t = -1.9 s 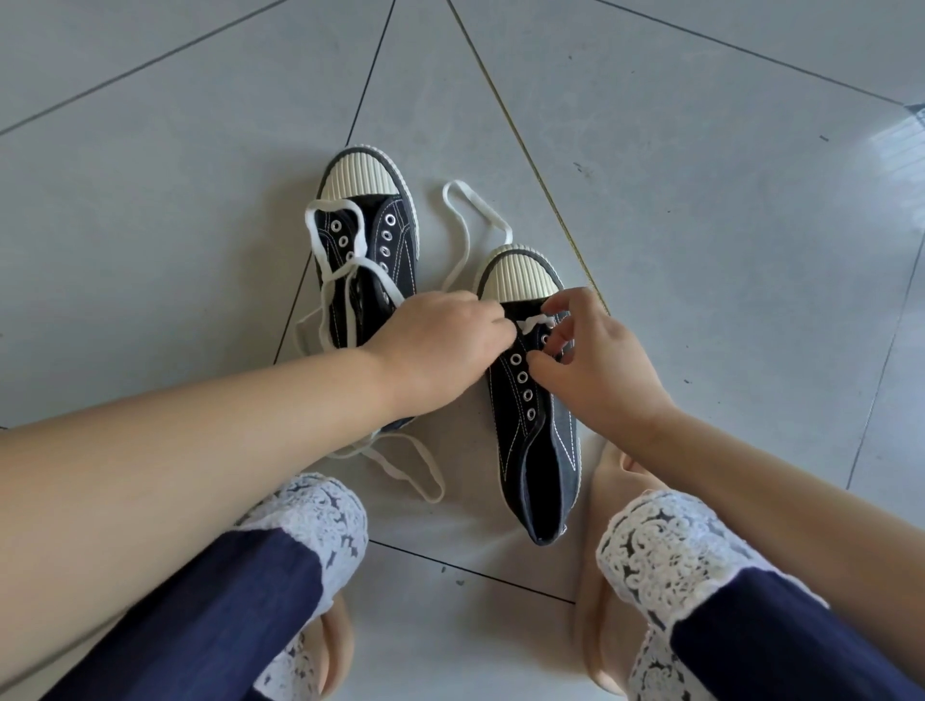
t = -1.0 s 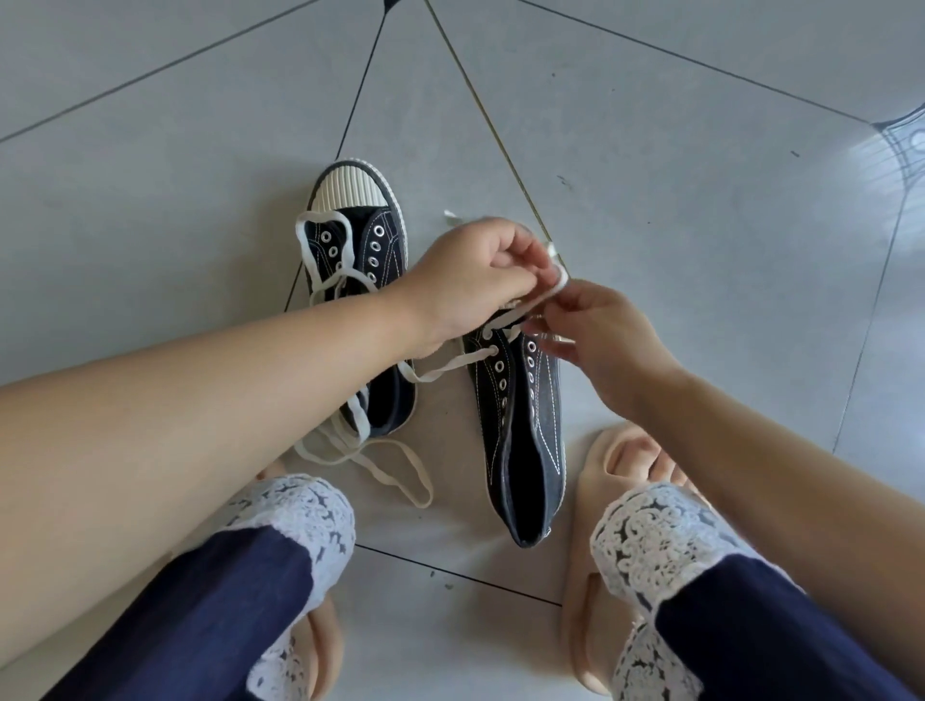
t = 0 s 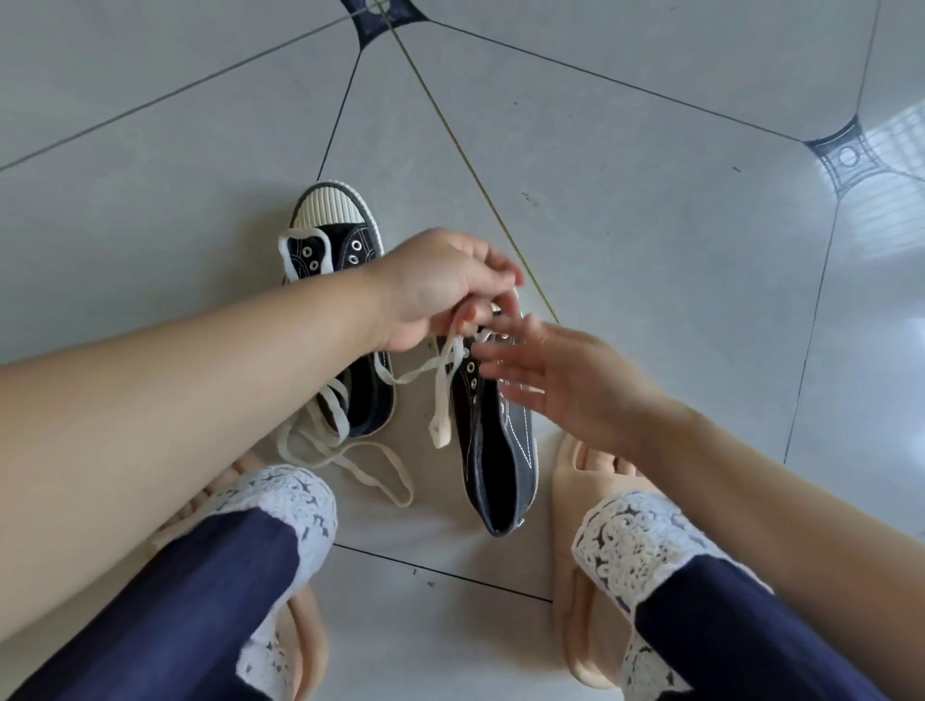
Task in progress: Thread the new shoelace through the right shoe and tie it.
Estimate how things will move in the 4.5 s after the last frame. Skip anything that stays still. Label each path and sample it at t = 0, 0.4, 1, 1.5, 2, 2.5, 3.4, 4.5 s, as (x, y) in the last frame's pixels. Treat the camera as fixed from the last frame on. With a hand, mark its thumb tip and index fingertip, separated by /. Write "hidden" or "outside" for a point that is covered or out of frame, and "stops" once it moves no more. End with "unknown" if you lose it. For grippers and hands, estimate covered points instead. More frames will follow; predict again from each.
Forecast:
white shoelace: (451, 354) (519, 385) (475, 401) (490, 402) (493, 404) (495, 405) (559, 330) (576, 317)
left hand: (509, 283)/(521, 283) (505, 330)/(500, 330) (489, 317)/(500, 318) (491, 336)/(492, 338) (491, 342)/(490, 348) (497, 343)/(496, 351) (517, 362)/(506, 326) (514, 369)/(502, 331)
right hand: (515, 317)/(485, 334) (511, 310)/(488, 329) (481, 376)/(513, 346) (540, 382)/(507, 344) (536, 385)/(505, 345) (537, 386)/(503, 345) (645, 311)/(642, 298) (656, 282)/(658, 294)

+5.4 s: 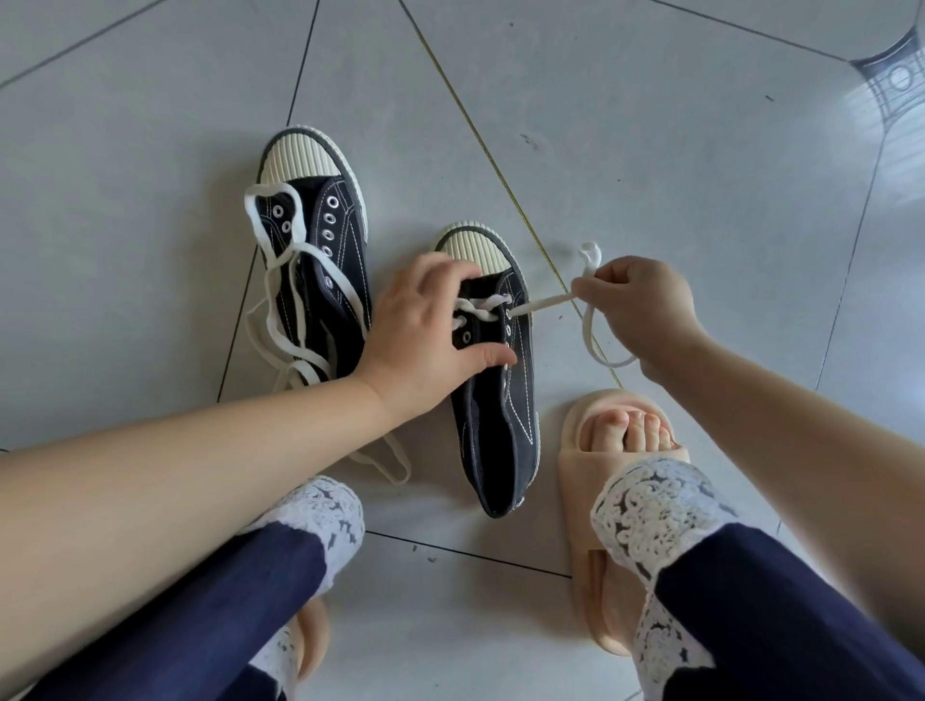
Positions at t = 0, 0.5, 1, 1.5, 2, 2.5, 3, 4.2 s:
white shoelace: (546, 302) (517, 310) (492, 307) (487, 311) (485, 314) (493, 310) (493, 307) (554, 292)
left hand: (508, 351)/(466, 280) (479, 314)/(470, 301) (455, 309)/(448, 312) (472, 311)/(460, 305) (479, 327)/(479, 312) (477, 323)/(487, 327) (487, 321)/(471, 331) (495, 302)/(478, 303)
right hand: (579, 283)/(590, 299) (527, 298)/(546, 317) (516, 324)/(530, 327) (516, 330)/(522, 327) (515, 329)/(524, 329) (515, 331)/(524, 331) (504, 324)/(512, 309) (519, 307)/(528, 296)

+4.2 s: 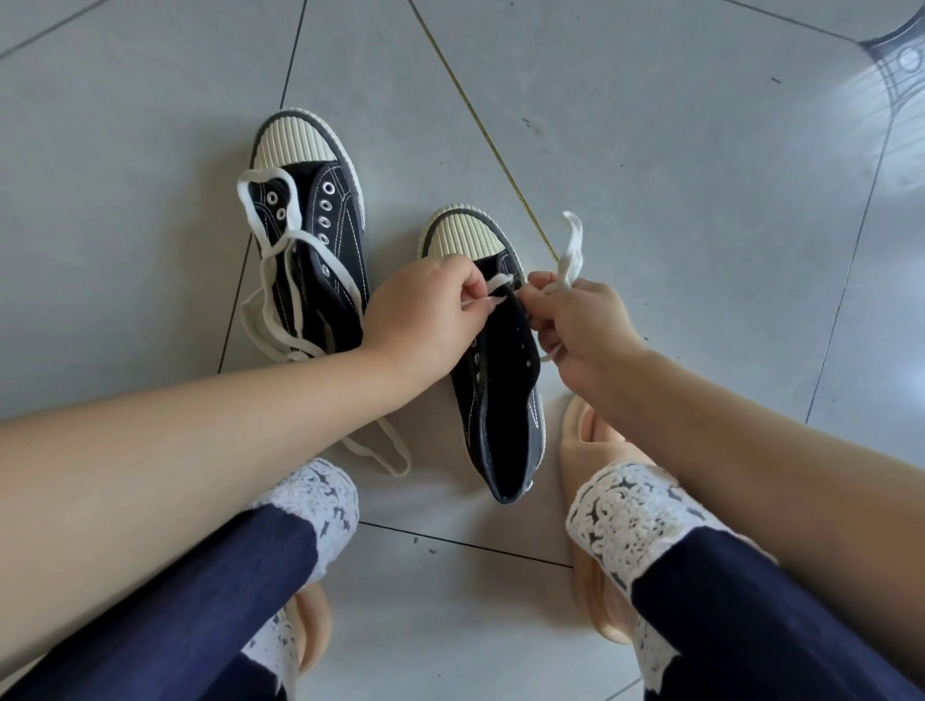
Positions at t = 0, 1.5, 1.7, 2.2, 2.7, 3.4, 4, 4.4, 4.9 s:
black canvas sneaker: (494, 354) (494, 350) (494, 350) (495, 351) (495, 354) (496, 363) (491, 386) (495, 381) (506, 361)
white shoelace: (556, 280) (517, 294) (517, 294) (504, 287) (506, 291) (507, 297) (527, 300) (516, 307) (534, 297)
left hand: (496, 291)/(479, 292) (491, 300)/(475, 275) (466, 289)/(462, 273) (480, 288)/(478, 283) (469, 298)/(470, 300) (492, 289)/(483, 290) (483, 320)/(470, 329) (476, 313)/(479, 307) (512, 337)/(466, 327)
right hand: (520, 296)/(529, 284) (527, 296)/(533, 289) (528, 295)/(536, 286) (509, 299)/(519, 297) (528, 301)/(530, 293) (511, 312)/(529, 316) (511, 331)/(532, 337) (519, 320)/(541, 327) (557, 310)/(579, 283)

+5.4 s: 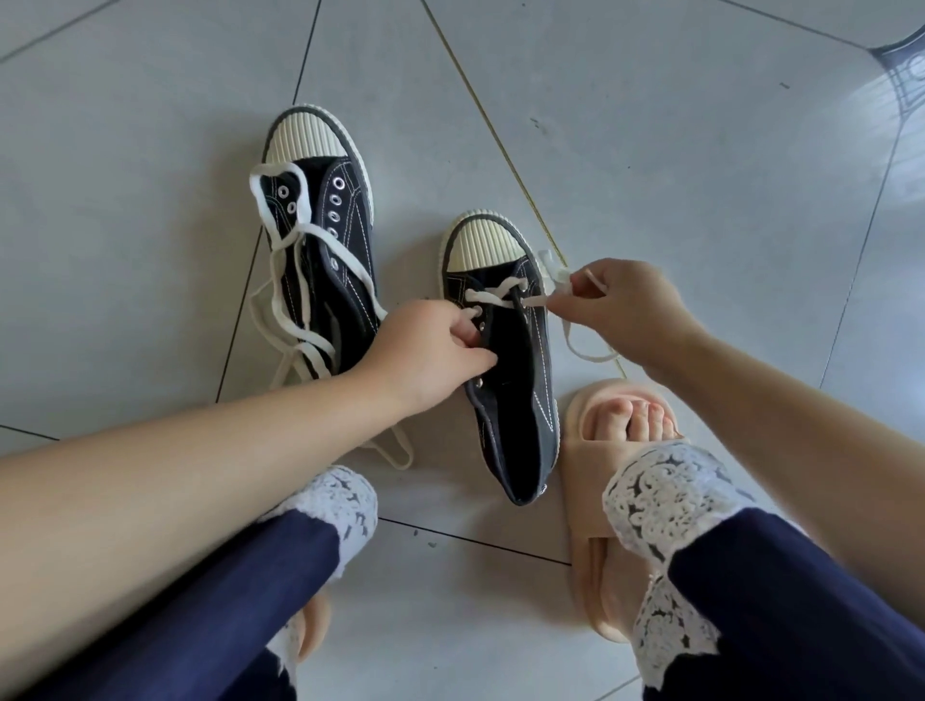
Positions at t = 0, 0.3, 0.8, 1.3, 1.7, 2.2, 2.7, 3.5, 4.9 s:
black canvas sneaker: (509, 357) (498, 353) (493, 348) (497, 350) (499, 352) (503, 351) (507, 348) (491, 348) (466, 325)
white shoelace: (535, 301) (544, 294) (476, 296) (488, 289) (479, 293) (490, 288) (495, 284) (464, 292) (504, 292)
left hand: (493, 354)/(477, 350) (467, 343)/(482, 315) (461, 339)/(488, 317) (469, 347)/(484, 317) (475, 307)/(475, 313) (478, 310)/(478, 305) (478, 305)/(481, 290) (442, 274)/(458, 289) (444, 266)/(426, 279)
right hand: (541, 298)/(568, 304) (629, 249)/(617, 276) (496, 307)/(487, 304) (497, 308)/(492, 312) (501, 309)/(492, 282) (510, 316)/(501, 288) (514, 294)/(504, 279) (451, 324)/(461, 280) (576, 287)/(548, 283)

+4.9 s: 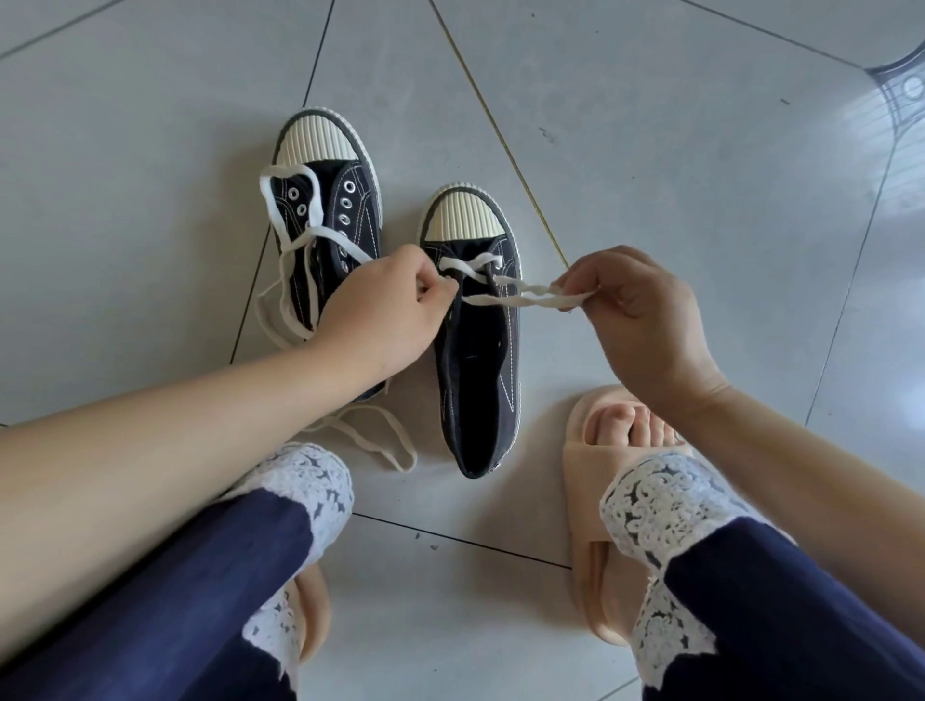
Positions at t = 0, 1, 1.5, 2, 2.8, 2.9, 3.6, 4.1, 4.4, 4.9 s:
black canvas sneaker: (474, 330) (470, 330) (470, 330) (470, 330) (471, 331) (469, 332) (474, 331) (497, 332) (507, 336) (503, 339)
white shoelace: (513, 298) (491, 338) (465, 315) (458, 308) (461, 310) (459, 311) (477, 308) (494, 304) stops
left hand: (453, 271)/(435, 283) (449, 293)/(488, 286) (499, 299)/(494, 306) (469, 304)/(480, 317) (453, 310)/(434, 320) (452, 308)/(439, 323) (480, 321)/(438, 342) (436, 248)/(428, 272) (476, 324)/(445, 312) (457, 310)/(430, 320)
right hand: (583, 294)/(558, 290) (500, 284)/(515, 301) (455, 337)/(481, 354) (477, 293)/(455, 285) (476, 302)/(498, 310) (476, 305)/(498, 314) (516, 314)/(530, 313) (556, 319)/(568, 318) (561, 316)/(570, 314) (552, 320)/(556, 317)

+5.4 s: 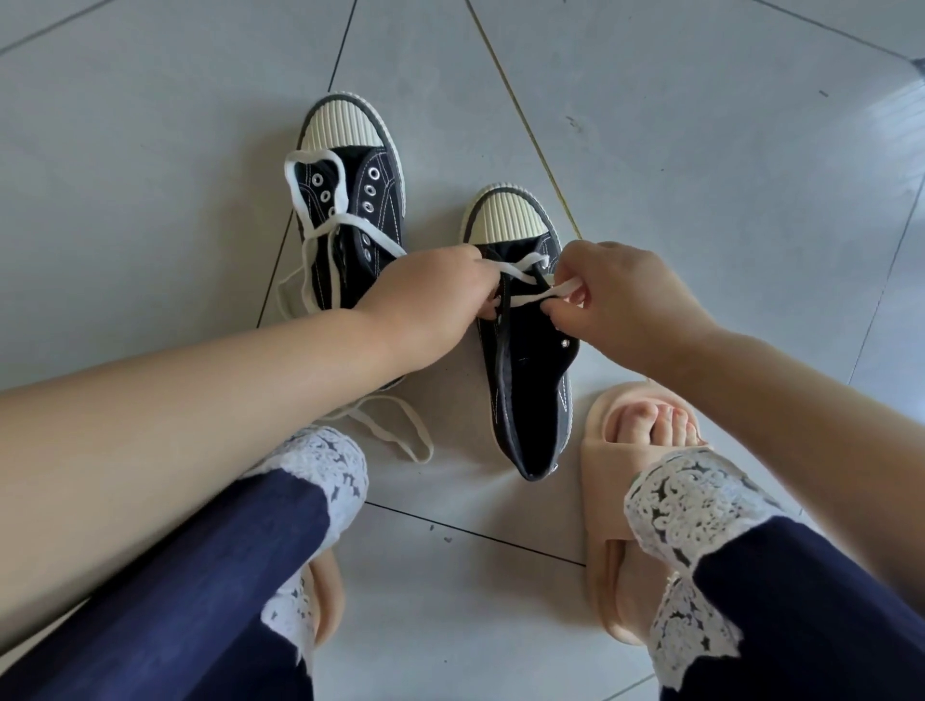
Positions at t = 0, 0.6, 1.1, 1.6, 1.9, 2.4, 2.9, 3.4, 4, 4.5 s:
white shoelace: (516, 298) (509, 290) (494, 292) (494, 301) (486, 304) (487, 299) (484, 273) (518, 253) (610, 227) (532, 187)
left hand: (485, 285)/(482, 282) (473, 286)/(473, 310) (500, 313)/(482, 283) (463, 303)/(479, 309) (458, 303)/(451, 310) (468, 275)/(468, 277) (488, 192)/(497, 190) (586, 292)/(594, 302) (544, 243)/(550, 240) (488, 178)/(502, 181)
right hand: (552, 296)/(561, 288) (534, 295)/(540, 278) (520, 277)/(524, 283) (522, 288)/(529, 296) (527, 303)/(523, 285) (539, 312)/(546, 242) (534, 313)/(539, 251) (583, 160)/(531, 171) (677, 117)/(658, 81) (664, 204)/(678, 147)

